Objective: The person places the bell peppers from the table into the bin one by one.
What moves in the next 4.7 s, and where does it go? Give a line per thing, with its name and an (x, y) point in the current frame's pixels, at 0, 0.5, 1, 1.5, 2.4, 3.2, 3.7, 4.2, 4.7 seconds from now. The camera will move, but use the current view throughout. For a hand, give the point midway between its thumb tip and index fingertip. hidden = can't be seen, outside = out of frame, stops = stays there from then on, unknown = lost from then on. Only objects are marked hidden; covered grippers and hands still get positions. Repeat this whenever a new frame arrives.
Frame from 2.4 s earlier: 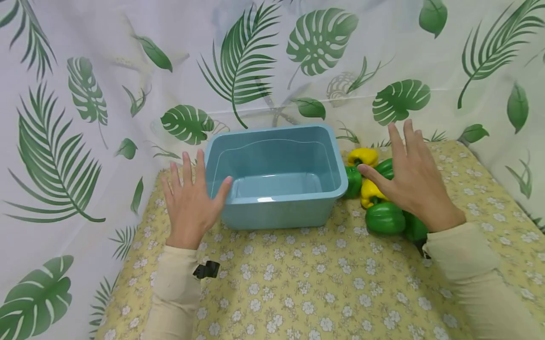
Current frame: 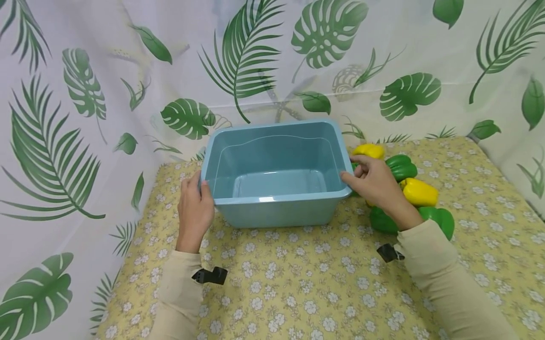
left hand: (217, 175) (218, 175) (218, 174) (219, 174) (220, 174) (222, 170) (248, 171) (263, 182) (264, 186)
right hand: (347, 166) (347, 166) (347, 165) (348, 164) (350, 167) (353, 162) (359, 158) (359, 159) (351, 164)

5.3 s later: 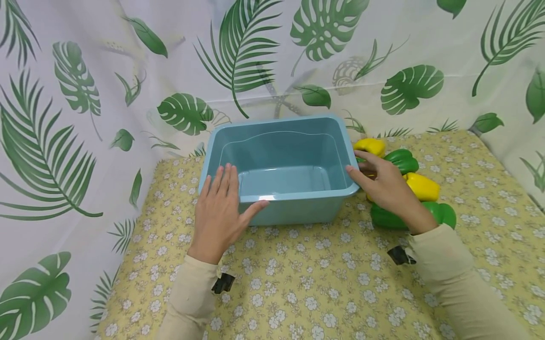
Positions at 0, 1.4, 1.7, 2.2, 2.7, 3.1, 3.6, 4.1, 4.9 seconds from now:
right hand: (351, 159) (350, 158) (350, 157) (350, 157) (350, 157) (350, 157) (350, 157) (350, 158) (367, 147)

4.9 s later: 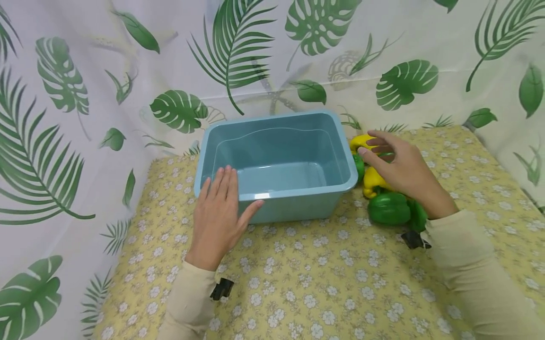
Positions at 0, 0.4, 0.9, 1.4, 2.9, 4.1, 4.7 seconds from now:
right hand: (364, 144) (386, 138) (401, 143) (408, 154) (406, 175) stops

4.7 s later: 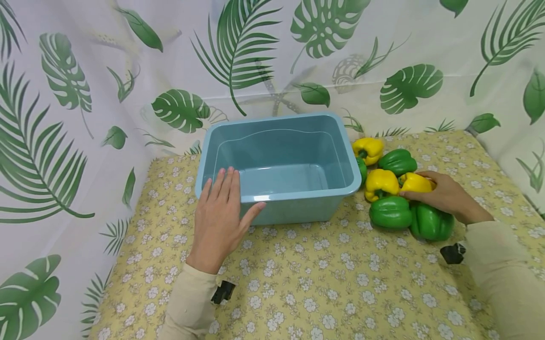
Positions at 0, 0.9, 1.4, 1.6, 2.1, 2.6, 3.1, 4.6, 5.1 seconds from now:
yellow bell pepper: (416, 185) (420, 185) (421, 185) (422, 183) (424, 179) (425, 172) (423, 167) (409, 146) (397, 139)
right hand: (406, 181) (413, 180) (416, 178) (416, 177) (417, 172) (417, 165) (415, 161) (402, 141) (391, 135)

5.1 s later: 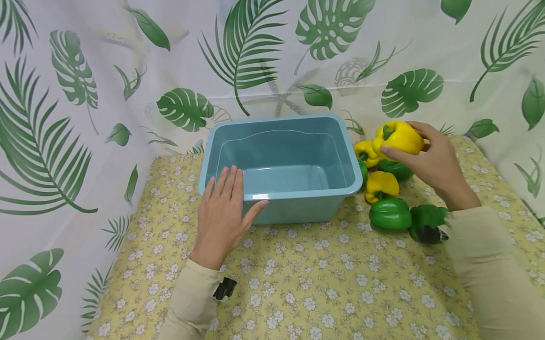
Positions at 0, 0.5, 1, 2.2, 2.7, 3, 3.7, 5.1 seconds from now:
yellow bell pepper: (399, 141) (391, 136) (383, 133) (371, 130) (366, 131) (362, 131) (356, 133) (343, 137)
right hand: (392, 138) (385, 134) (378, 131) (367, 128) (363, 129) (361, 130) (354, 132) (342, 138)

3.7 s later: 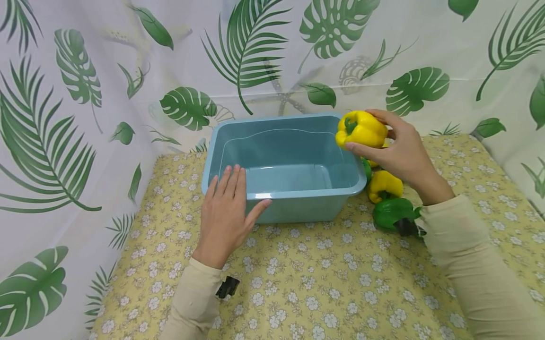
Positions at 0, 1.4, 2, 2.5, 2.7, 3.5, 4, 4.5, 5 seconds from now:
yellow bell pepper: (361, 132) (347, 136) (342, 137) (340, 139) (339, 139) (336, 141) (333, 146) (293, 165) (293, 165)
right hand: (358, 132) (346, 137) (342, 138) (341, 139) (340, 140) (336, 143) (333, 147) (338, 141) (343, 138)

